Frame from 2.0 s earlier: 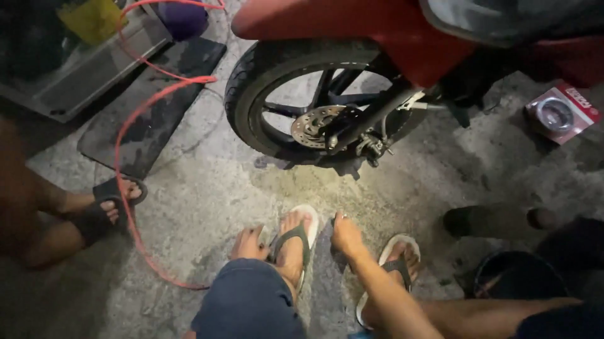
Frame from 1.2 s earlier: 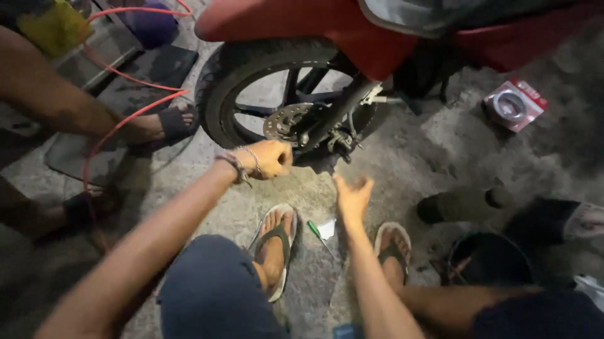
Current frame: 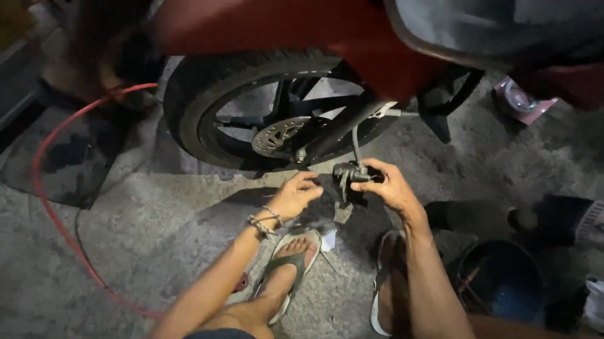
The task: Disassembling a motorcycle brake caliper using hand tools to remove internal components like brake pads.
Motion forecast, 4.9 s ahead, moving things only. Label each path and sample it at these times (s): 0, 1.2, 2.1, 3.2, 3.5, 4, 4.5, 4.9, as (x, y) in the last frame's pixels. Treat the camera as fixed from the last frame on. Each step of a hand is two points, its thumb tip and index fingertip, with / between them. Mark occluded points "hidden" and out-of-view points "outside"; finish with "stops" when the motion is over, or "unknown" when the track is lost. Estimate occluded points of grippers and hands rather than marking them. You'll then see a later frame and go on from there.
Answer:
metal brake caliper: (351, 183) (350, 195) (354, 201) (353, 194) (361, 193) (365, 191) (362, 189) (370, 192)
left hand: (321, 192)/(315, 177) (352, 191)/(353, 171) (360, 184)/(347, 178) (333, 156)/(335, 161) (343, 162)/(345, 157) (350, 165)/(346, 155) (339, 163)/(336, 154) (345, 170)/(357, 166)
right hand: (354, 189)/(355, 166) (361, 184)/(350, 181) (349, 208)/(367, 182) (378, 193)/(373, 177) (383, 192)/(370, 178) (385, 190)/(376, 181) (364, 218)/(380, 183) (365, 214)/(382, 176)

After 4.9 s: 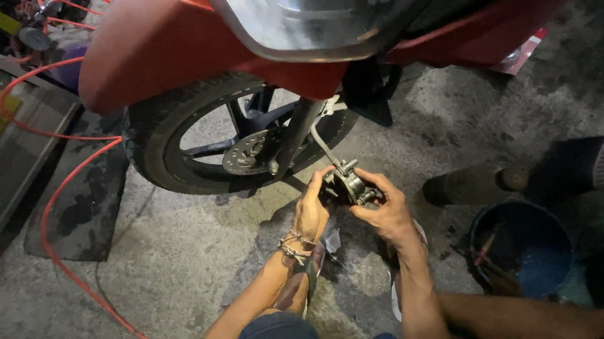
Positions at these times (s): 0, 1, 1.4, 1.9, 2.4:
metal brake caliper: (347, 186) (351, 166) (320, 170) (324, 167) (334, 171)
left hand: (315, 172)/(329, 163) (335, 137)/(322, 171) (309, 160)/(319, 176) (294, 145)/(304, 162) (317, 149)/(321, 157)
right hand: (348, 209)/(356, 168) (390, 160)/(386, 146) (338, 146)/(336, 148) (327, 199)/(338, 156) (330, 196)/(345, 154)

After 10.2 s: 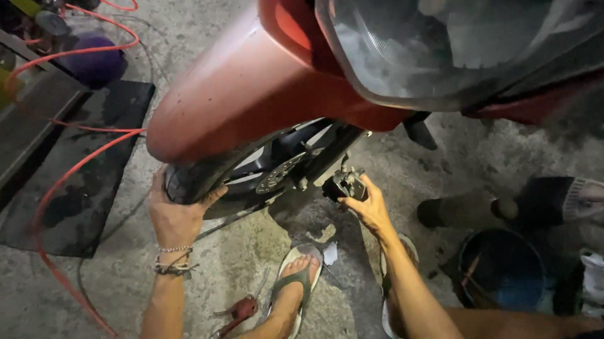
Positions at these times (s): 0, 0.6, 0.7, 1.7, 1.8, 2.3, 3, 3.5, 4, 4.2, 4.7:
metal brake caliper: (345, 187) (347, 193) (347, 194) (340, 193) (340, 189) (336, 190) (334, 190) (327, 193) (331, 194) (333, 192) (341, 182)
left hand: (225, 192)/(179, 164) (230, 199)/(167, 170) (221, 211)/(164, 201) (334, 204)/(324, 172) (335, 200)/(323, 170) (322, 202)/(315, 185) (325, 198)/(315, 179) (330, 208)/(313, 177) (332, 205)/(311, 182) (334, 205)/(313, 179) (344, 197)/(327, 167)
right hand: (338, 201)/(347, 185) (341, 204)/(341, 187) (343, 206)/(342, 189) (363, 180)/(332, 190) (365, 175)/(332, 186) (362, 176)/(325, 189) (343, 194)/(328, 203) (334, 202)/(325, 193) (335, 192)/(336, 192) (339, 198)/(361, 184) (351, 180)/(338, 162)

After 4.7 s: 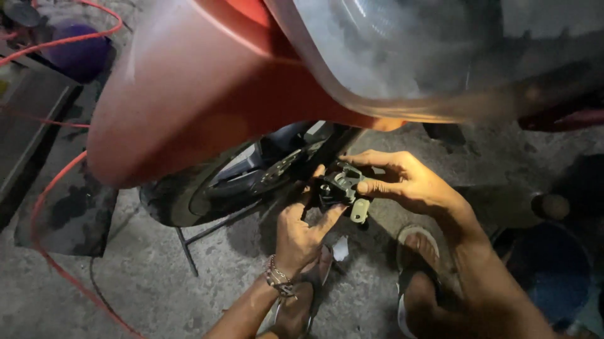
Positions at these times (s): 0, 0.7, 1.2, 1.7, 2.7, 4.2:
metal brake caliper: (342, 189) (343, 191) (339, 186) (335, 190) (344, 226) (351, 208)
left hand: (346, 207)/(325, 171) (340, 203)/(332, 172) (326, 191)/(316, 159) (321, 207)/(324, 193) (349, 229)/(348, 197) (337, 206)/(342, 197)
right hand: (353, 188)/(338, 165) (355, 175)/(344, 159) (364, 175)/(341, 159) (354, 188)/(345, 164) (349, 200)/(346, 193) (289, 246)/(285, 237)

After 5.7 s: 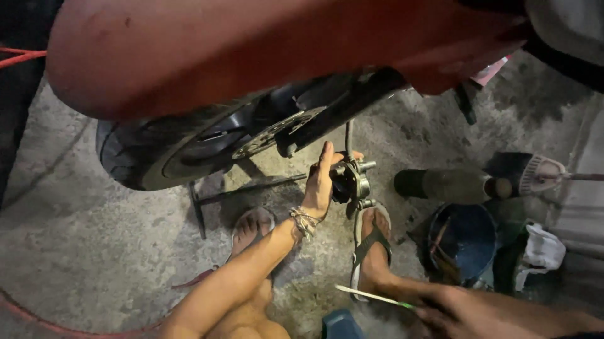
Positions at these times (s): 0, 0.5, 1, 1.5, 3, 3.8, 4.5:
metal brake caliper: (350, 184) (366, 192) (356, 192) (370, 180) (365, 183) (363, 175) (390, 193)
green-handled screwdriver: (392, 301) (434, 228) (413, 201) (425, 201) (418, 206) (412, 176) (394, 164)
left hand: (327, 146)/(359, 161) (352, 168)/(357, 159) (356, 165)/(356, 161) (364, 158)/(369, 149) (356, 155)/(349, 143) (358, 146)/(356, 140) (399, 224)/(370, 145)
right hand: (422, 304)/(406, 288) (463, 233)/(464, 232) (441, 213)/(440, 208) (448, 208)/(443, 208) (455, 224)/(458, 220) (462, 194)/(429, 179) (456, 197)/(442, 200)

